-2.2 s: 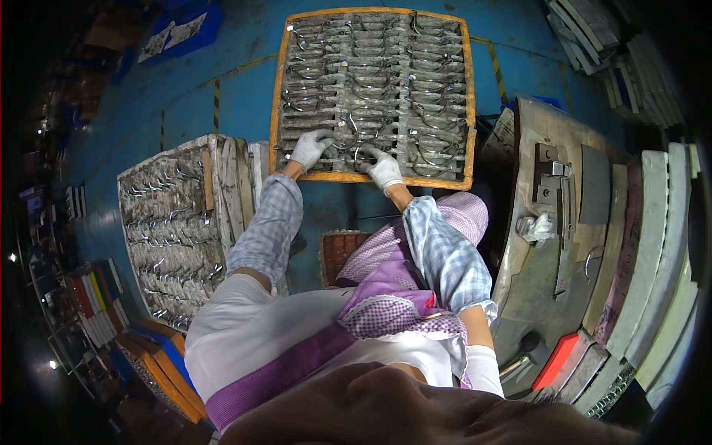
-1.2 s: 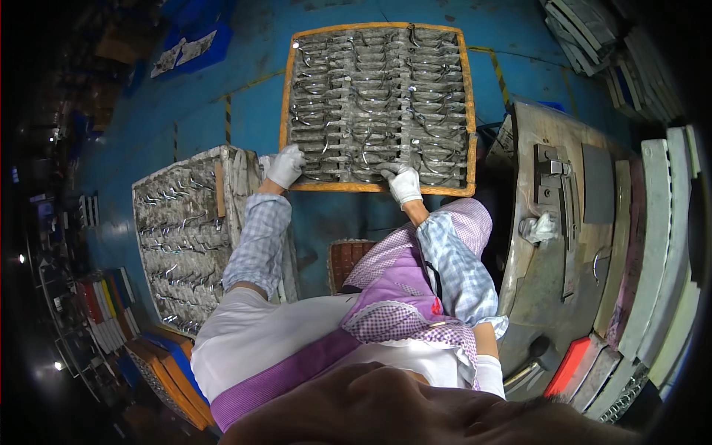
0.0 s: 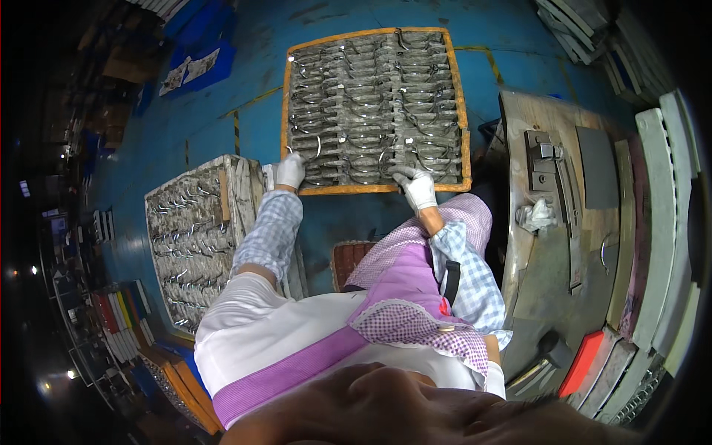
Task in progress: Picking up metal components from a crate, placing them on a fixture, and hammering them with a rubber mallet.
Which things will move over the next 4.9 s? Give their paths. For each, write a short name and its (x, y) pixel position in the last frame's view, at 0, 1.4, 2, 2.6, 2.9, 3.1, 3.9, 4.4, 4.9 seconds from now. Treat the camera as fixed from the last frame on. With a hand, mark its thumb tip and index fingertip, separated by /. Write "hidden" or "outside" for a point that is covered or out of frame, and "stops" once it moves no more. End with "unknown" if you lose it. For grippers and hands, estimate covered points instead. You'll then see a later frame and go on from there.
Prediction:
curved metal handle: (603, 254) (603, 254) (603, 254) (603, 254) (603, 254) (603, 251) (601, 240) (588, 313) (585, 314)
curved metal handle: (308, 156) (289, 139) (314, 114) (318, 103) (320, 96) (321, 98) (583, 177) (602, 235) (594, 241)
left hand: (303, 162)/(305, 161) (298, 139)/(295, 129) (326, 115)/(320, 104) (323, 100)/(320, 95) (336, 92)/(324, 86) (328, 91)/(324, 94) (588, 179)/(583, 174) (606, 255)/(599, 241) (586, 240)/(592, 235)
right hand: (394, 175)/(390, 170) (438, 189)/(438, 180) (441, 195)/(441, 187) (457, 210)/(455, 202) (459, 214)/(459, 206) (463, 222)/(463, 216) (592, 257)/(592, 250) (571, 317)/(574, 313) (544, 363)/(549, 364)

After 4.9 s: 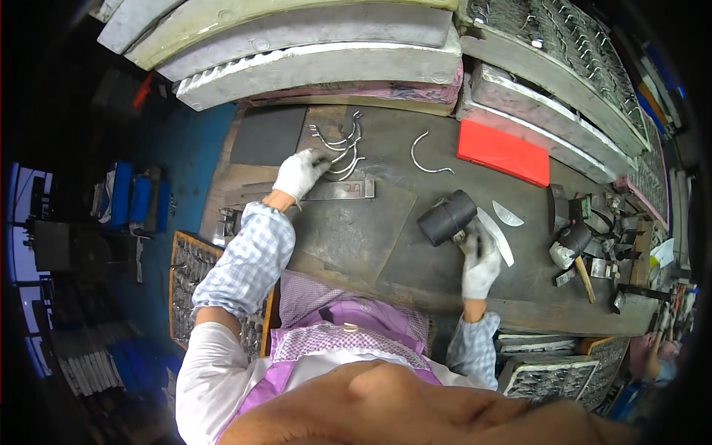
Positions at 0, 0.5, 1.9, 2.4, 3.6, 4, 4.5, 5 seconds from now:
black rubber mallet: (448, 219) (421, 249) (418, 248) (435, 254) (419, 238) (429, 253) (423, 253) (421, 250)
curved metal handle: (329, 154) (302, 142) (299, 215) (308, 225) (319, 249) stops
curved metal handle: (343, 177) (343, 177) (343, 177) (343, 177) (326, 209) (331, 204) (320, 244) (320, 244)
left hand: (328, 164)/(327, 152) (324, 151)/(320, 144) (329, 223)/(333, 216) (338, 239)/(341, 233) (323, 219)/(328, 215) (327, 220)/(337, 211) (341, 224)/(344, 218) (328, 171)/(336, 159)
right hand: (465, 234)/(475, 222) (406, 272)/(410, 266) (408, 270)/(413, 249) (419, 277)/(431, 268) (403, 269)/(411, 256) (407, 276)/(420, 257) (406, 272)/(416, 267) (406, 267)/(415, 266)

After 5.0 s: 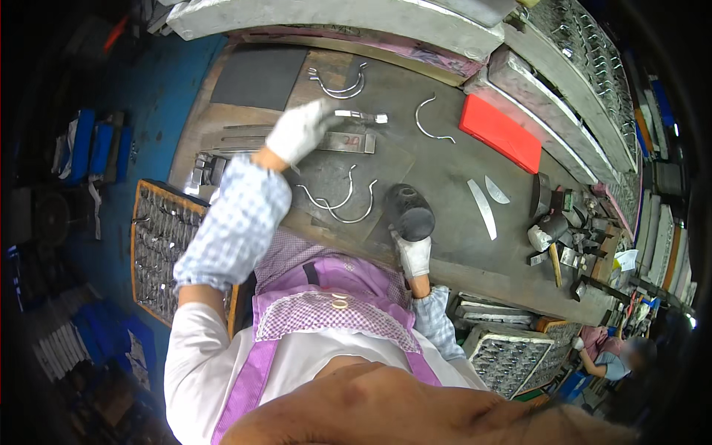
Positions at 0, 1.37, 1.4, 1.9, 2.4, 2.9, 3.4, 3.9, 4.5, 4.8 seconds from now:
black rubber mallet: (408, 212) (414, 223) (416, 224) (455, 187) (458, 192) stops
curved metal handle: (352, 220) (352, 220) (352, 220) (352, 220) (330, 235) (289, 232) (281, 226) (212, 266) hidden hidden
curved metal handle: (354, 115) (336, 163) (338, 166) (338, 179) (348, 162) (238, 214) (191, 318) hidden hidden hidden
left hand: (328, 120)/(338, 109) (328, 172)/(332, 167) (326, 174)/(330, 169) (344, 194)/(341, 188) (341, 176)/(335, 160) (239, 235)/(233, 225) (189, 319)/(187, 319) (180, 324)/(181, 325) (180, 305)/(176, 300) (180, 317)/(176, 319)
right hand: (391, 228)/(400, 227) (401, 242)/(411, 230) (401, 240)/(414, 229) (457, 207)/(469, 192) (348, 218)/(349, 208) (323, 199)/(329, 184) (335, 179)/(333, 168) (262, 210)/(252, 205) (224, 259)/(216, 251) (247, 236)/(241, 230)

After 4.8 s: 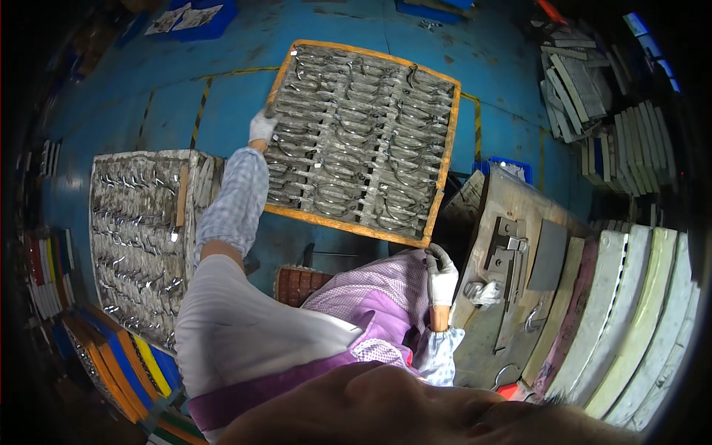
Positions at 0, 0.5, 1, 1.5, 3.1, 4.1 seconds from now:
curved metal handle: (528, 320) (528, 320) (528, 320) (528, 320) (524, 309) (501, 335)
curved metal handle: hidden hidden hidden (313, 73) (426, 90) (527, 288)
left hand: (278, 115)/(272, 106) (268, 152)/(272, 148) (302, 96)/(295, 85) (318, 77)/(322, 67) (432, 82)/(436, 79) (498, 192)/(500, 182)
right hand: (428, 256)/(431, 246) (427, 266)/(427, 258) (418, 277)/(417, 270) (419, 282)/(419, 276) (518, 326)/(522, 322) (503, 352)/(514, 347)

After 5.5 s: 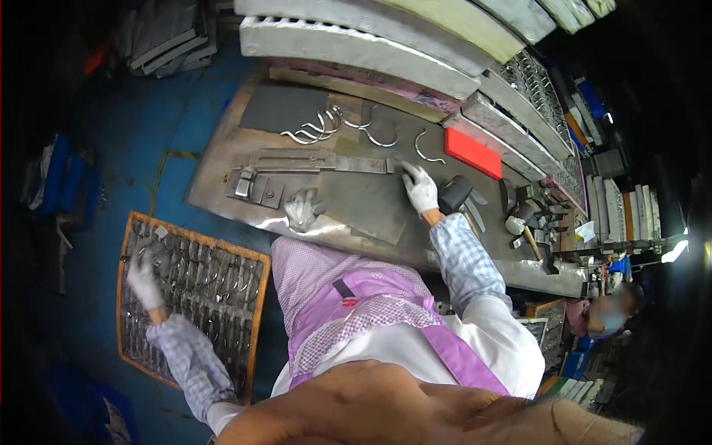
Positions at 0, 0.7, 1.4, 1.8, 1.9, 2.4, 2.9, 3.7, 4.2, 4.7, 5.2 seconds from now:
black rubber mallet: (455, 196) (455, 196) (422, 219) (429, 217) (429, 217) (433, 210) (432, 216) (422, 221) (427, 205) (427, 217) (422, 221)
curved metal handle: (150, 247) (398, 128) (390, 143) (414, 151) (404, 153) (399, 159) (399, 158) (404, 188) stops
curved metal handle: hidden hidden (364, 146) (364, 146) (364, 146) (364, 146) (364, 146) (368, 133) (367, 181) (367, 187) (370, 220)
left hand: (147, 251)/(142, 242) (383, 134)/(372, 124) (356, 163)/(353, 153) (362, 181)/(365, 174) (354, 184)/(357, 178) (354, 191)/(355, 183) (350, 193)/(357, 187) (356, 135)/(358, 132) (349, 190)/(356, 183) (352, 194)/(360, 187) (343, 164)/(343, 157)
right hand: (404, 175)/(403, 163) (445, 175)/(446, 166) (407, 241)/(410, 240) (411, 239)/(413, 240) (411, 239)/(414, 241) (417, 233)/(417, 232) (417, 242)/(421, 234) (407, 245)/(413, 238) (414, 235)/(415, 225) (416, 239)/(418, 235) (408, 245)/(414, 235)

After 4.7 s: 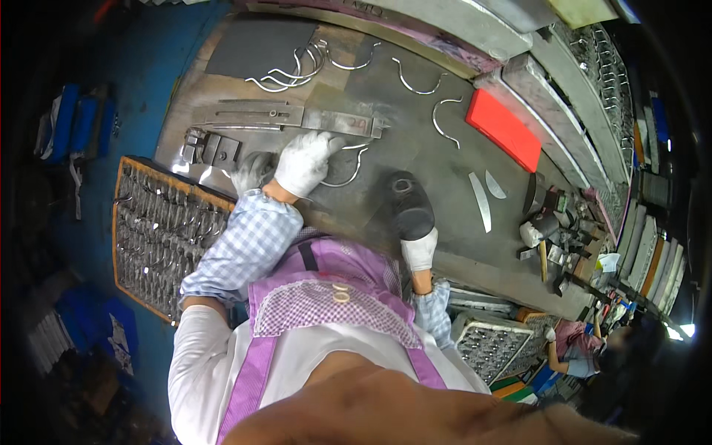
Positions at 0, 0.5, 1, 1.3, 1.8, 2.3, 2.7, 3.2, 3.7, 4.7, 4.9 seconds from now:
black rubber mallet: (409, 206) (410, 200) (412, 198) (450, 198) (413, 208) (441, 191) (430, 162) (426, 204) (442, 183) hidden hidden
curved metal handle: (349, 147) (347, 186) (347, 186) (347, 186) (347, 186) hidden hidden hidden hidden hidden hidden
curved metal handle: (305, 76) (305, 76) (330, 77) (332, 142) (342, 154) (358, 164) (357, 146) (344, 156) (347, 177) (146, 300) (145, 291)
left hand: (324, 156)/(335, 149) (317, 119)/(317, 111) (307, 92)/(310, 82) (315, 146)/(324, 141) (316, 156)/(324, 151) (333, 161)/(346, 150) (340, 151)/(352, 140) (321, 158)/(328, 155) (339, 179)/(337, 174) (158, 297)/(153, 298) (154, 291)/(149, 293)
right hand: (397, 221)/(403, 216) (393, 219)/(406, 208) (394, 212)/(403, 206) (398, 212)/(407, 187) (392, 225)/(408, 213) (433, 209)/(439, 205) (393, 192)/(403, 178) (404, 220)/(405, 219) (451, 207)/(461, 193) (288, 191)/(273, 184) (292, 191)/(278, 183)

